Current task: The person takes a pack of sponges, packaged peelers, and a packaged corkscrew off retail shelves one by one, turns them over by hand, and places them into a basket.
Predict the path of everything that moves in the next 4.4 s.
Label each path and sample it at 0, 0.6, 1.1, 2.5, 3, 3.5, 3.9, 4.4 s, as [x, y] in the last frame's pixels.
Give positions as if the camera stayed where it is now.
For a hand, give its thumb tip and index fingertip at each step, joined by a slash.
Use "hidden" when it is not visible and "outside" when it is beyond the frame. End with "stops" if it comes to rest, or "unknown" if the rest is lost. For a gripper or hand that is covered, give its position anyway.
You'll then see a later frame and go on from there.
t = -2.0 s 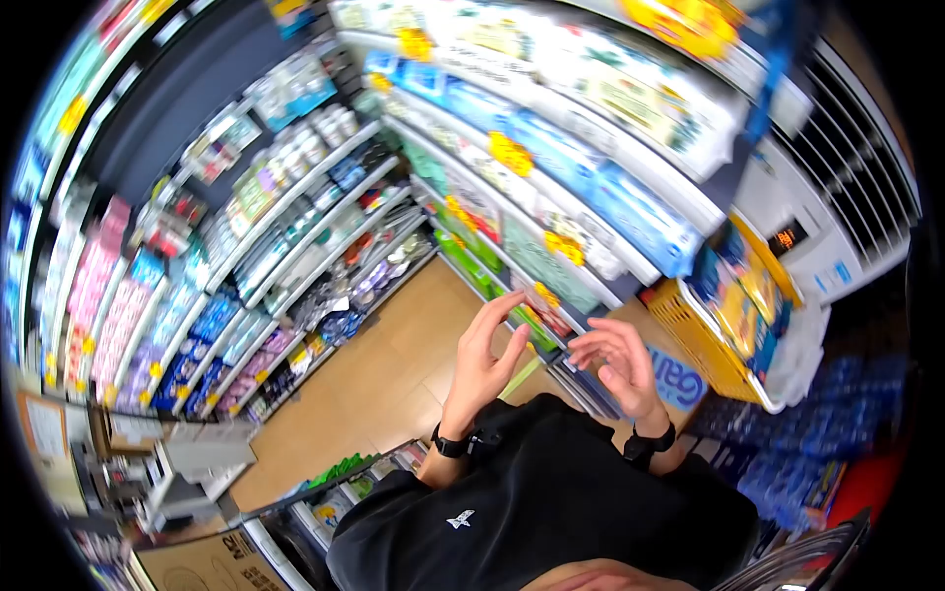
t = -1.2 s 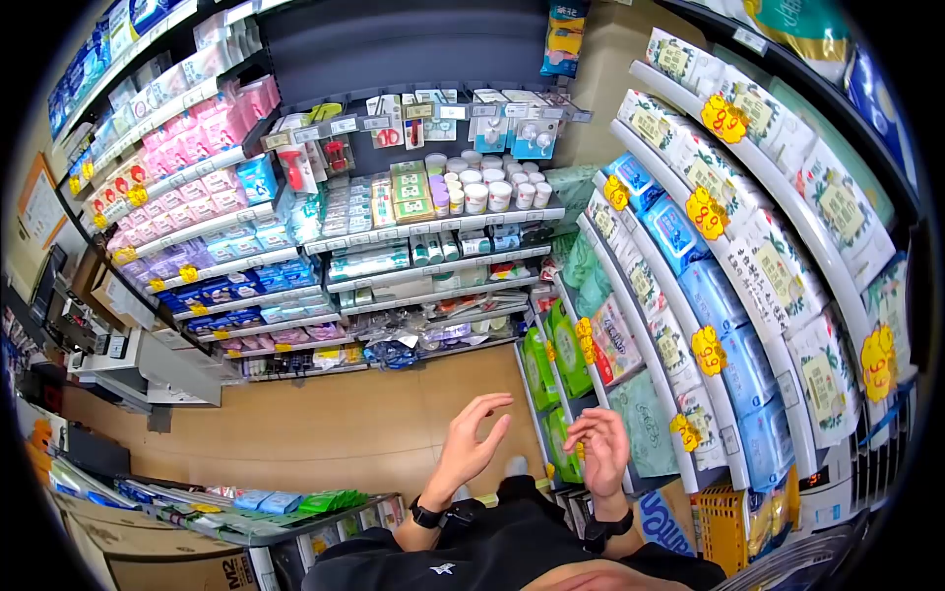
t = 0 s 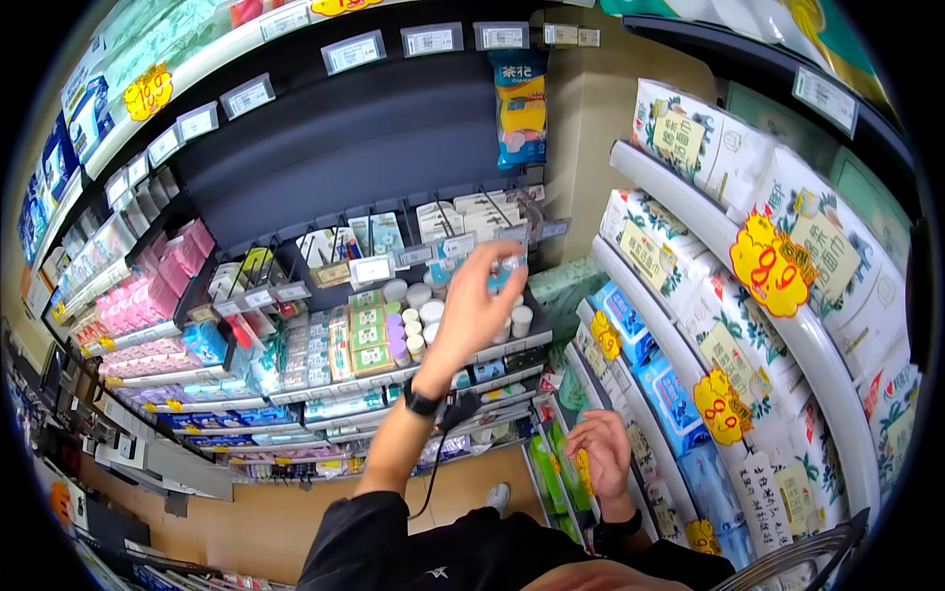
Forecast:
blue and yellow sponge pack: [520, 111] [521, 109] [531, 108] [558, 131] [515, 283] [500, 418] [475, 461] [405, 504]
left hand: [522, 273]/[516, 252] [516, 114]/[488, 111] [534, 117]/[514, 114] [536, 130]/[533, 125] [486, 311]/[484, 293] [472, 453]/[471, 431] [449, 496]/[449, 474] [373, 533]/[377, 511]
right hand: [596, 442]/[587, 412] [597, 378]/[594, 354] [598, 369]/[597, 346] [568, 380]/[567, 358] [565, 391]/[569, 364] [534, 442]/[542, 416] [514, 488]/[523, 461] [438, 534]/[452, 507]

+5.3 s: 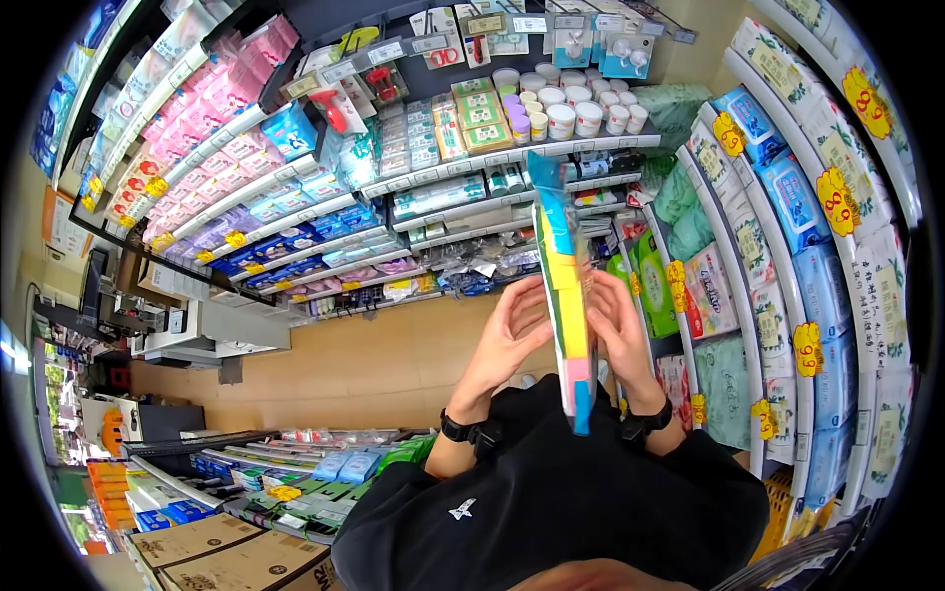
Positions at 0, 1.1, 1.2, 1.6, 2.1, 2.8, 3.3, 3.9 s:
blue and yellow sponge pack: [563, 288] [563, 271] [563, 271] [562, 273] [561, 277] [557, 287] [569, 302] [575, 310]
left hand: [551, 327]/[539, 279] [537, 306]/[534, 281] [538, 308]/[534, 281] [536, 309]/[534, 284] [534, 313]/[532, 288] [524, 318]/[532, 296] [555, 355]/[570, 336] [397, 566]/[548, 590]
right hand: [590, 310]/[597, 270] [606, 313]/[615, 274] [606, 313]/[615, 274] [606, 317]/[615, 277] [605, 319]/[613, 281] [586, 324]/[598, 284] [579, 340]/[578, 310] [598, 350]/[596, 310]

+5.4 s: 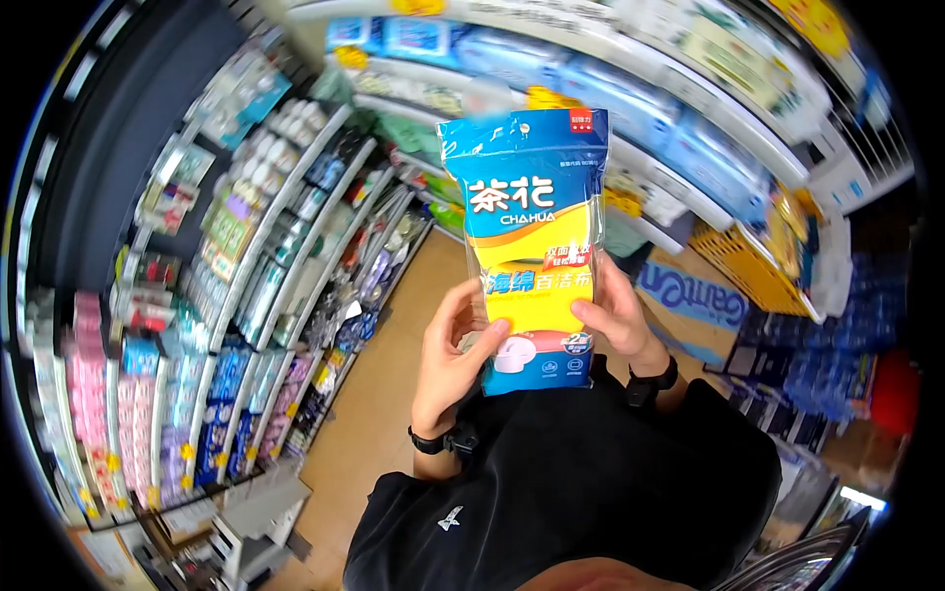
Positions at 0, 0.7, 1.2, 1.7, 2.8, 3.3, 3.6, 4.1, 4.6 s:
blue and yellow sponge pack: [532, 251] [776, 324] [811, 220] [794, 205] [794, 205] [794, 205] [794, 205] [794, 205] hidden
left hand: [509, 326]/[488, 281] [741, 344]/[742, 305] [758, 364]/[762, 332] unknown
right hand: [575, 306]/[565, 249] [789, 353]/[783, 332] [817, 235]/[804, 223] [826, 251]/[813, 233] [773, 552]/[767, 557] [759, 557]/[706, 585] [696, 571]/[679, 575] [409, 523]/[356, 523] [280, 400]/[257, 380]

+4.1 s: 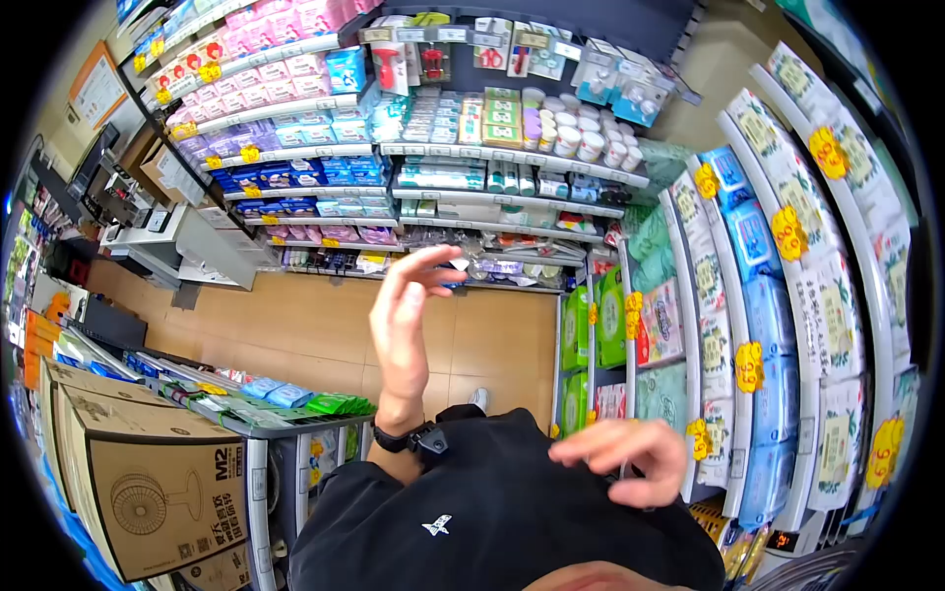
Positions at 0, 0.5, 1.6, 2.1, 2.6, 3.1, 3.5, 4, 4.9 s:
red peeler on white card: [391, 65] [391, 65] [391, 65] [388, 65] [391, 68] [382, 73] [390, 95] [409, 110] [415, 108]
left hand: [415, 285]/[441, 250] [377, 239]/[392, 231] [374, 90]/[370, 83] [381, 67]/[374, 69] [385, 74]/[377, 72] [366, 81]/[369, 80] [372, 102]/[377, 104] [385, 120]/[391, 121] [395, 113]/[397, 108]
right hand: [608, 494]/[593, 464] [512, 291]/[498, 250] [407, 87]/[414, 80] [400, 77]/[406, 69] [412, 76]/[411, 76] [405, 79]/[403, 79] [411, 105]/[412, 102] [430, 122]/[431, 116] [426, 120]/[429, 110]

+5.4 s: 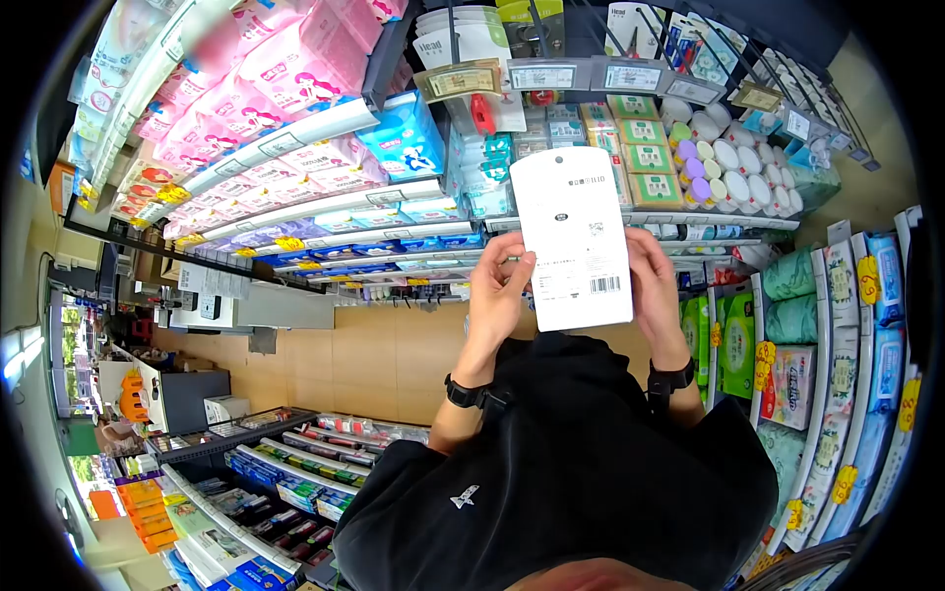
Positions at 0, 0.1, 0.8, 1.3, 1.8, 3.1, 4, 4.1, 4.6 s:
red peeler on white card: [573, 239] [571, 238] [569, 236] [569, 231] [567, 236] [553, 281] [576, 267] [577, 269] [589, 305]
left hand: [532, 256]/[530, 239] [530, 255]/[528, 236] [520, 252]/[522, 234] [520, 251]/[521, 231] [515, 252]/[519, 234] [551, 271]/[553, 252] [538, 279]/[534, 258] [536, 280]/[533, 260] [544, 323]/[543, 302]
right hand: [625, 250]/[617, 226] [627, 249]/[620, 233] [623, 255]/[619, 239] [625, 256]/[622, 238] [623, 259]/[621, 241] [567, 288]/[562, 259] [620, 278]/[613, 258] [623, 279]/[616, 260] [634, 309]/[631, 286]

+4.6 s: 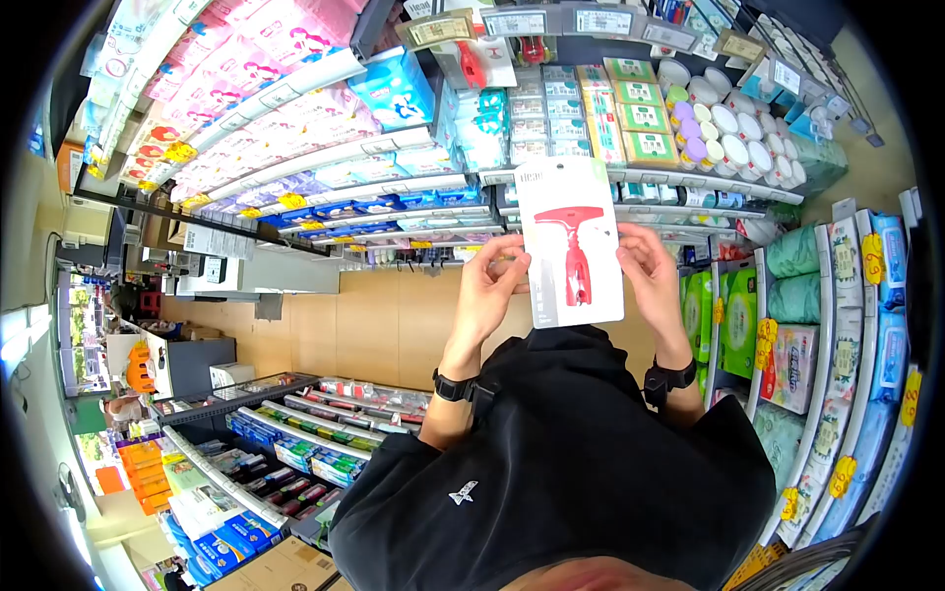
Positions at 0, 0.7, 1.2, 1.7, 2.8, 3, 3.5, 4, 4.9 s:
red peeler on white card: [570, 242] [637, 365] [698, 460] [715, 550] [777, 579] [777, 579] [777, 579] [777, 579] hidden
left hand: [525, 261]/[525, 241] [607, 394]/[611, 378] [695, 480]/[701, 467] [726, 565]/[739, 556] outside outside outside [765, 589]/[776, 576] [650, 550]/[660, 522]
right hand: [619, 252]/[616, 229] [683, 414]/[690, 388] [725, 508]/[730, 500] [724, 589]/[723, 587] outside outside outside outside/[764, 589] [702, 552]/[709, 519]

